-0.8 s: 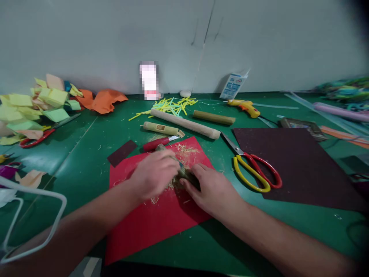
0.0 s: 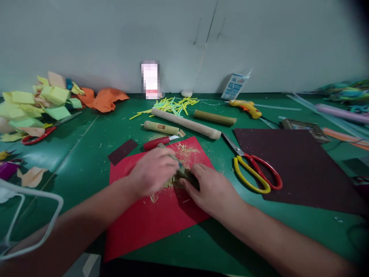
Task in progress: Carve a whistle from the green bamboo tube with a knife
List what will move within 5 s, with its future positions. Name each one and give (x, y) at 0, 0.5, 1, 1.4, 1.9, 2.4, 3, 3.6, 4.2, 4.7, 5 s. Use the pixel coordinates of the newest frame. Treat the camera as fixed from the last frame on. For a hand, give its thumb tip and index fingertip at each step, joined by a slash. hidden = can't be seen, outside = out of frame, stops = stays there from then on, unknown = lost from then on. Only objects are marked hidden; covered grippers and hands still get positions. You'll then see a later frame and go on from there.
green bamboo tube being carved: (182, 171) (177, 165) stops
small folded sandpaper piece: (180, 164) (168, 159) (157, 154) (154, 152) (161, 150) (159, 154) hidden hidden hidden hidden hidden
left hand: (169, 164)/(176, 164) (161, 144)/(164, 145) (160, 144)/(160, 136) (155, 147)/(161, 140) (156, 150)/(161, 147) (158, 154)/(165, 150) (171, 164)/(175, 160) (168, 163)/(173, 160) (163, 155)/(168, 153) (169, 163)/(175, 158) (168, 161)/(173, 157)

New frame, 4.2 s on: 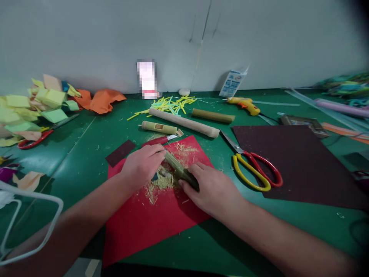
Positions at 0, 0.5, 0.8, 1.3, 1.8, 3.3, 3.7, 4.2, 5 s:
left hand: (162, 156)/(167, 153) (168, 163)/(174, 158) (167, 162)/(172, 157) (165, 163)/(170, 158) (168, 163)/(171, 162) (171, 168)/(176, 167) (168, 162)/(173, 159) (173, 168)/(177, 165) (165, 155)/(166, 155)

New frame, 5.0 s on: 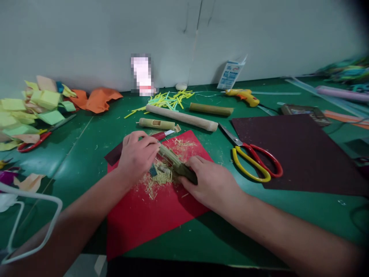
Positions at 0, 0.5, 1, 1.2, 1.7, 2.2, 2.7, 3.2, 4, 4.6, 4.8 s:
left hand: (163, 152)/(165, 151) (169, 161)/(174, 157) (170, 163)/(177, 158) (169, 159)/(173, 157) (164, 151)/(168, 151) (154, 140)/(156, 137) (158, 150)/(162, 148) (157, 150)/(163, 145) (159, 151)/(165, 148) (160, 152)/(165, 150) (160, 151)/(165, 151)

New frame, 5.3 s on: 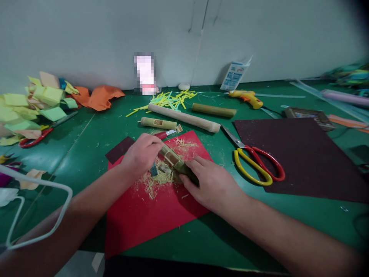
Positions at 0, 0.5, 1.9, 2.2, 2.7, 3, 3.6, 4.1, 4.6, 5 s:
small folded sandpaper piece: hidden (155, 149) (161, 144) (166, 150) hidden hidden hidden hidden hidden hidden
left hand: (164, 153)/(168, 152) (156, 140)/(158, 140) (160, 152)/(165, 148) (160, 154)/(166, 151) (162, 151)/(167, 148) (161, 153)/(166, 151) (164, 153)/(167, 152) (164, 154)/(168, 153) (163, 153)/(165, 152) (163, 156)/(168, 155)
right hand: (184, 175)/(188, 173) (185, 174)/(189, 173) (183, 173)/(182, 166) stops

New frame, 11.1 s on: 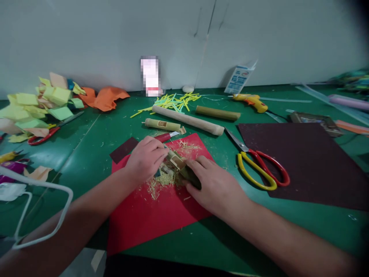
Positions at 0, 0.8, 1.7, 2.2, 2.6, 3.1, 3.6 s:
left hand: (167, 153)/(170, 153) (169, 155)/(171, 155) (171, 154)/(172, 155) (171, 155)/(173, 156) (172, 160)/(176, 158) (173, 159)/(176, 159) (172, 159)/(173, 159)
right hand: (187, 180)/(185, 164) (188, 176)/(190, 177) (190, 174)/(191, 174) (188, 177)/(193, 175) stops

